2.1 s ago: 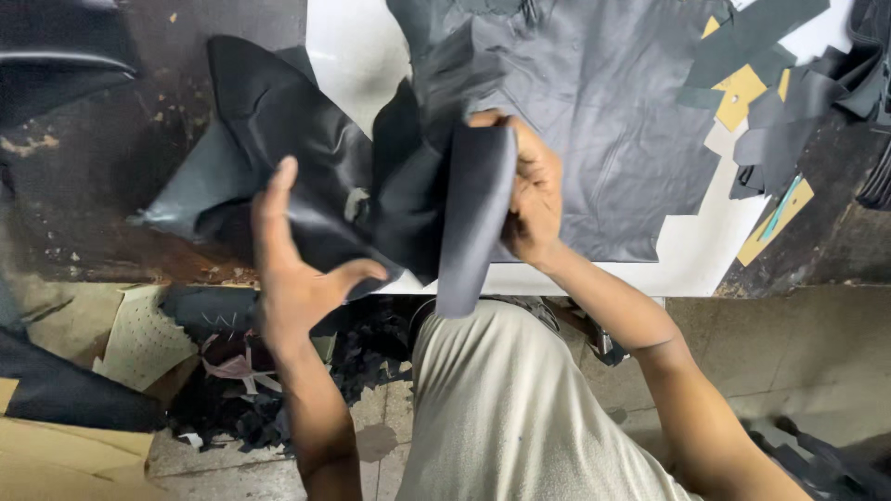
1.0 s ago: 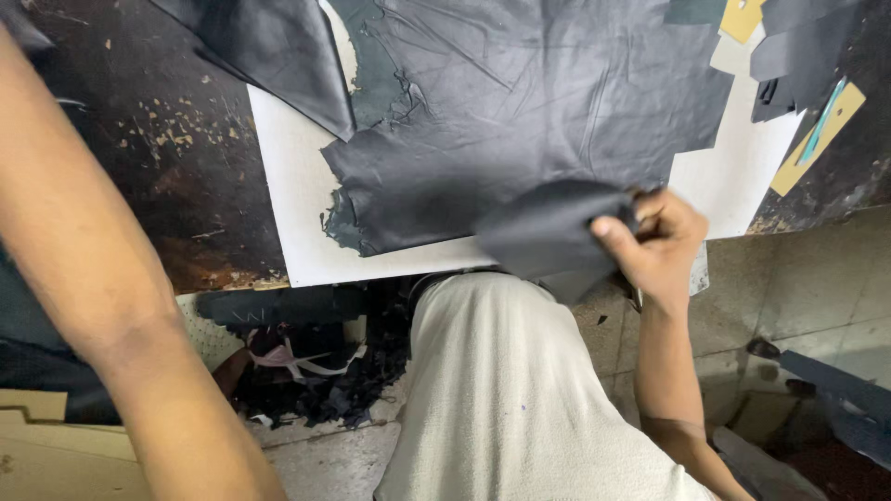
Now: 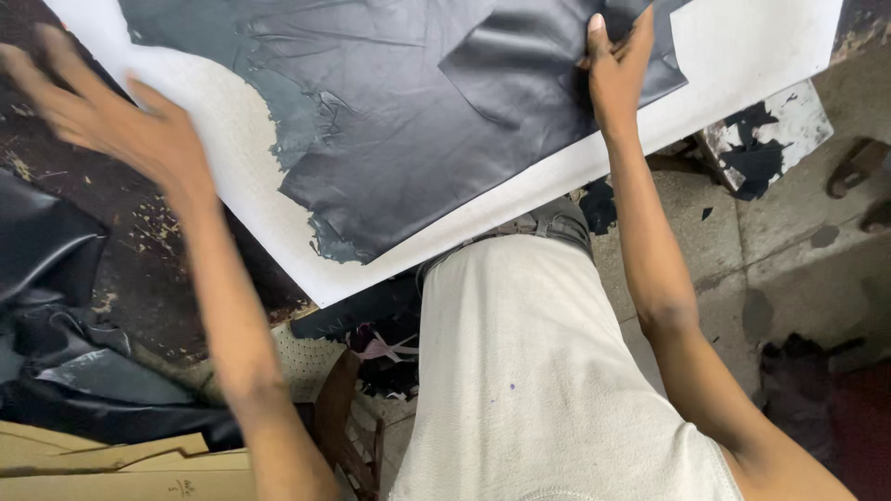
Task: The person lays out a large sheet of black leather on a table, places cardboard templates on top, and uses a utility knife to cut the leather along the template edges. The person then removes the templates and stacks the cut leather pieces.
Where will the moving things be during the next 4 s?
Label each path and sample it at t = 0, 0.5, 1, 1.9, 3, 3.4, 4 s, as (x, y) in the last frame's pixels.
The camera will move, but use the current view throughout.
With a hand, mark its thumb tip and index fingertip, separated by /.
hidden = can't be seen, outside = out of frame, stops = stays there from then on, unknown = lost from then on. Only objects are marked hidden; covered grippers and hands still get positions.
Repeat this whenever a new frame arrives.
large black leather sheet: (418, 111) (436, 127) (442, 72) (450, 107) (565, 229) (342, 146) (436, 148)
left hand: (131, 71)/(85, 39) (414, 229)/(403, 208) (356, 200)/(363, 195) (265, 141)/(229, 114) (442, 219)/(461, 177) (208, 255)/(220, 190) (246, 329)/(251, 296)
right hand: (593, 7)/outside (572, 8)/outside (492, 145)/(462, 64) unknown

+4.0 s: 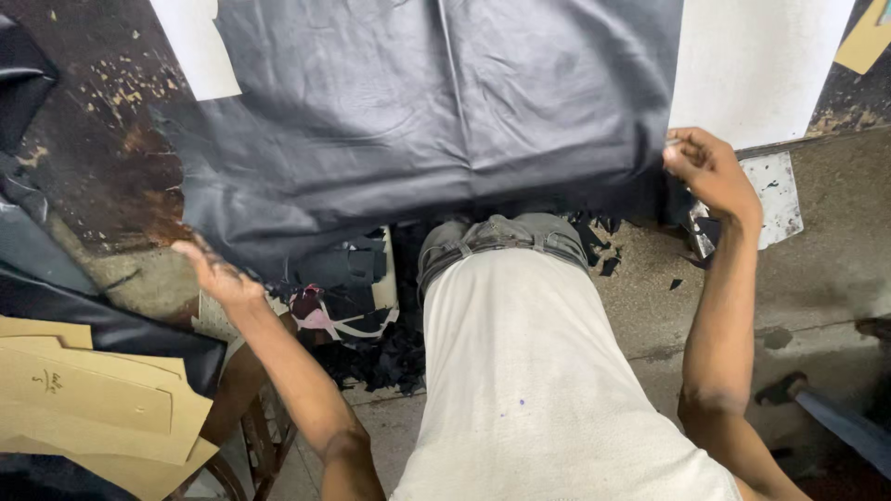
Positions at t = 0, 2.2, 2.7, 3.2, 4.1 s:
large black leather sheet: (432, 118) (422, 140) stops
left hand: (185, 240)/(202, 210) (305, 152)/(253, 142) (336, 167)/(292, 154) (363, 177)/(327, 164) (523, 290)/(530, 289)
right hand: (661, 157)/(658, 147) outside outside unknown

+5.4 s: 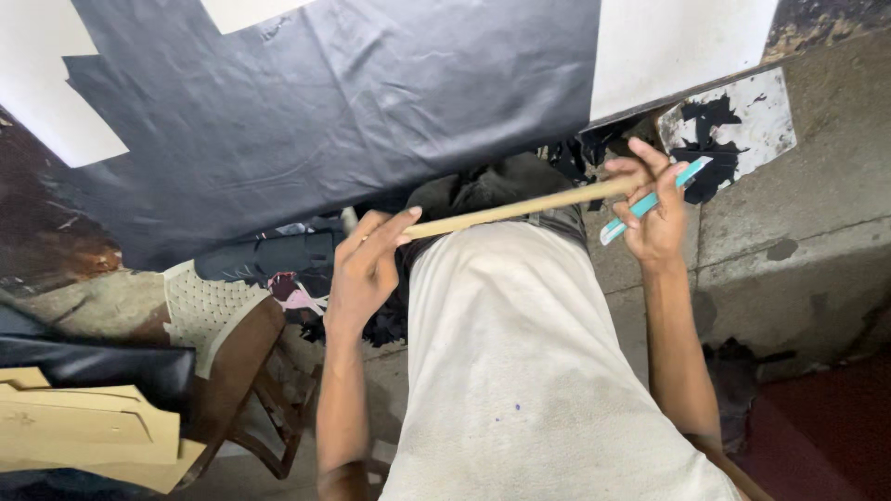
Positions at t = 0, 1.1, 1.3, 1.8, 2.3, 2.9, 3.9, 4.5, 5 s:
notched yellow cardboard template: (515, 209) (466, 32) (465, 33) (462, 45) (453, 46) (446, 48) (461, 24) stops
teal utility knife: (654, 199) (597, 65) (594, 69) (593, 70) (587, 71) (592, 68) hidden hidden hidden
left hand: (394, 235)/(412, 213) (383, 130)/(333, 23) (386, 139)/(332, 23) (385, 138)/(334, 26) (378, 140)/(328, 24) (373, 144)/(324, 27) (543, 31)/(479, 19) (579, 22)/(522, 7) (564, 28)/outside
right hand: (676, 162)/(625, 149) (573, 60)/(584, 34) (572, 63)/(581, 43) (575, 62)/(581, 47) (569, 61)/(574, 66) (569, 70)/(573, 48) (407, 78)/(373, 93) (441, 59)/(422, 63) outside

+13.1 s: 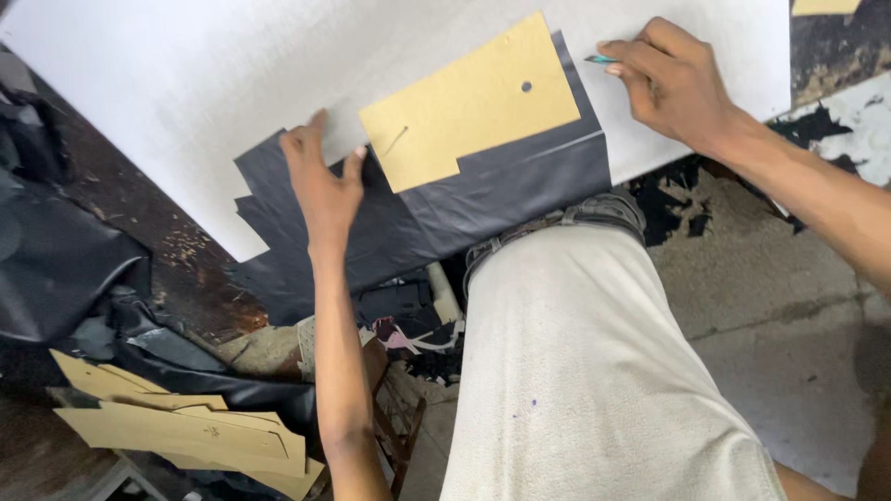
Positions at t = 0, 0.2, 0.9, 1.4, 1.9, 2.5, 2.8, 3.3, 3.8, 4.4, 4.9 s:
large black leather sheet: (390, 223) (390, 223) (390, 223) (390, 223) (390, 223) (390, 223) (390, 223) (390, 223) (365, 228) (391, 224) (377, 168)
notched yellow cardboard template: (471, 104) (463, 123) (169, 88) (115, 110) stops
teal utility knife: (603, 60) (608, 52) (627, 23) outside (638, 4) (602, 49) (584, 72) outside outside (641, 112) outside
notched cut black leather panel: hidden hidden (485, 90) (600, 65) (556, 78) (510, 100) (479, 111) outside hidden hidden hidden
left hand: (378, 151)/(337, 109) (435, 191)/(370, 120) (165, 162)/(147, 173) (517, 154)/(516, 119) (492, 120)/(485, 100) (501, 134)/(500, 92) (401, 114)/(380, 71) outside (245, 130)/(192, 120) (247, 211)/(245, 206) (221, 201)/(186, 190)

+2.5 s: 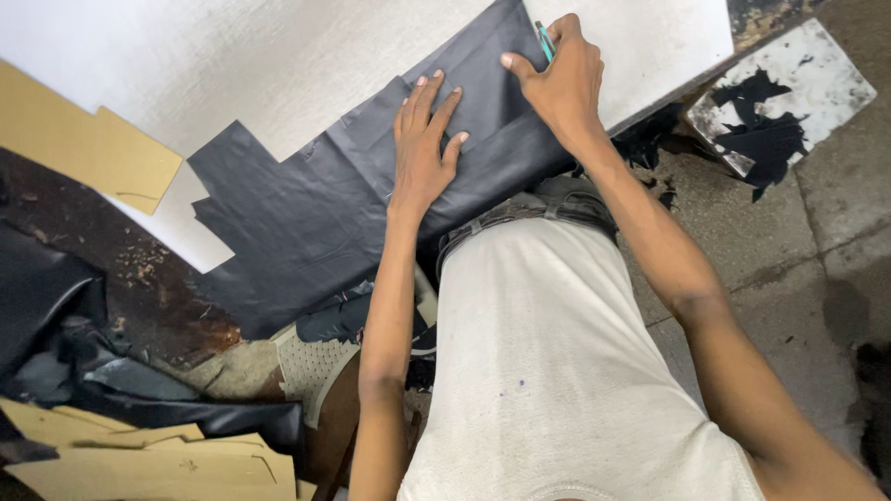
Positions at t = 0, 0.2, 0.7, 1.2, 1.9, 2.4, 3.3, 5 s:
large black leather sheet: (320, 223) (320, 223) (320, 223) (337, 240) (362, 229) (343, 178) (383, 182) (340, 193)
teal utility knife: (544, 43) (530, 66) outside outside (587, 99) outside (637, 62) (395, 19)
notched cut black leather panel: (466, 104) (438, 117) outside hidden hidden hidden hidden hidden
left hand: (460, 132)/(454, 91) (361, 119)/(335, 79) outside (204, 150)/(148, 144) (212, 231)/(209, 226) (184, 223)/(146, 215) (349, 156)/(294, 153) (370, 233)/(353, 225)
right hand: (506, 57)/(543, 57) (499, 80)/(534, 78) outside outside (587, 105)/(586, 99) (564, 20)/outside (597, 64)/(631, 59) outside

